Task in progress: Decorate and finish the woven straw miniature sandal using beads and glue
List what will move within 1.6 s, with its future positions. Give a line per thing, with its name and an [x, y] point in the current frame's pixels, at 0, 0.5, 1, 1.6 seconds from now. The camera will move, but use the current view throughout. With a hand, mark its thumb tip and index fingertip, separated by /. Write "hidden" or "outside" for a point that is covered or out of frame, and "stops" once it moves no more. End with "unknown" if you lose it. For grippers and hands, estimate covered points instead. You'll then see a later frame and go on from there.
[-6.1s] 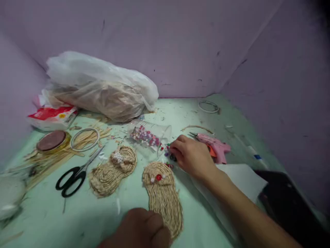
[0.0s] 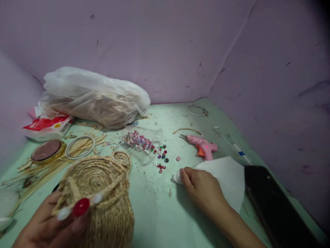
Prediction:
white tissue sheet: [225, 178] [210, 171] [184, 184] [171, 235]
right hand: [183, 171]/[186, 186] [180, 185]/[176, 188] [190, 175]/[195, 185] [195, 178]/[191, 179]

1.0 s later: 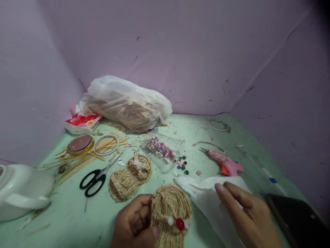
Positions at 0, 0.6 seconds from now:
white tissue sheet: [211, 201] outside
right hand: [216, 193]/[222, 205] [224, 197]/[217, 197]

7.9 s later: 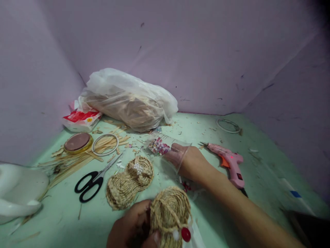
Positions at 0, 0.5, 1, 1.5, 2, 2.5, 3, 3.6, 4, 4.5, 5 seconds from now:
small white pearl bead: hidden hidden [204, 184] [205, 191] [211, 194] [198, 224] [192, 224] [189, 234] [189, 233] [188, 232] [188, 231]
right hand: [174, 158]/[167, 158] [182, 159]/[175, 158] [206, 186]/[199, 179] [208, 197]/[202, 184] [213, 197]/[202, 186] [200, 223]/[194, 227] [188, 225]/[188, 219] [194, 233]/[181, 235] [201, 234]/[193, 230] [198, 237]/[190, 229] [199, 243]/[192, 214]

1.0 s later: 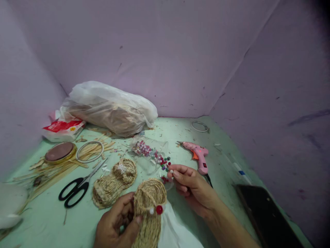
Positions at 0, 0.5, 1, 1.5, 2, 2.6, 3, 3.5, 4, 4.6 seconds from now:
woven straw sandal with red bead: [149, 215] [148, 216] [147, 219] [146, 219] [148, 218] [147, 219] [150, 218] [151, 219] [149, 220] [149, 225]
small white pearl bead: [172, 172] [170, 175] [173, 176] [163, 198] [161, 201] [156, 206] [157, 205] [157, 205] [157, 205] [159, 198]
left hand: [145, 212]/[137, 196] [143, 212]/[136, 196] [142, 212]/[136, 196] [141, 214]/[140, 197] [141, 213]/[141, 197] [142, 214]/[144, 196] [142, 218]/[144, 198] [142, 219]/[145, 199] [144, 217]/[145, 200] [148, 215]/[144, 198]
right hand: [172, 172]/[169, 169] [170, 178]/[169, 172] [172, 177]/[169, 173] [164, 196]/[160, 200] [157, 201]/[159, 199] [160, 204]/[151, 207] [166, 205]/[160, 203] [164, 208]/[157, 202] [163, 210]/[160, 193] [157, 196]/[161, 187]

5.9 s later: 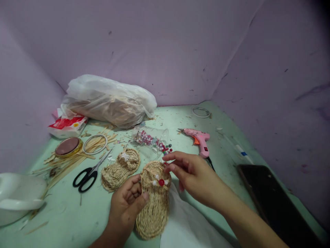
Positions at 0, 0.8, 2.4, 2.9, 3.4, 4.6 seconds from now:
woven straw sandal with red bead: [154, 200] [152, 200] [151, 195] [149, 193] [148, 197] [149, 195]
pink hot glue gun: [200, 139] [200, 139] [200, 139] [196, 134] [208, 138] [201, 190]
small white pearl bead: [167, 182] hidden [158, 183] [155, 176] [155, 172] [157, 168]
small white pearl bead: [157, 177] hidden [150, 179] [148, 172] [147, 167] [149, 165]
left hand: [150, 192]/[145, 178] [152, 191]/[146, 178] [149, 191]/[135, 178] [148, 188]/[135, 176] [144, 188]/[138, 175] [145, 186]/[140, 174]
right hand: [169, 166]/[161, 160] [160, 172]/[159, 187] [190, 136]/[182, 134] [193, 140]/[197, 141] [203, 147]/[206, 150] [199, 212]/[192, 188]

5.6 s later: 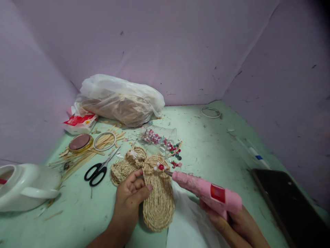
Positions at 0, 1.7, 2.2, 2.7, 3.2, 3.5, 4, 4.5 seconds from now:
small white pearl bead: [166, 167] [164, 178] [166, 177] [168, 176] [170, 174] [170, 173] hidden hidden
small white pearl bead: [158, 163] [156, 174] [158, 172] [160, 171] [162, 169] [162, 169] [164, 169] [165, 170]
small white pearl bead: hidden hidden hidden hidden [181, 163] [181, 177] [178, 178] [174, 178]
left hand: [153, 183]/[147, 172] [157, 191]/[144, 176] unknown

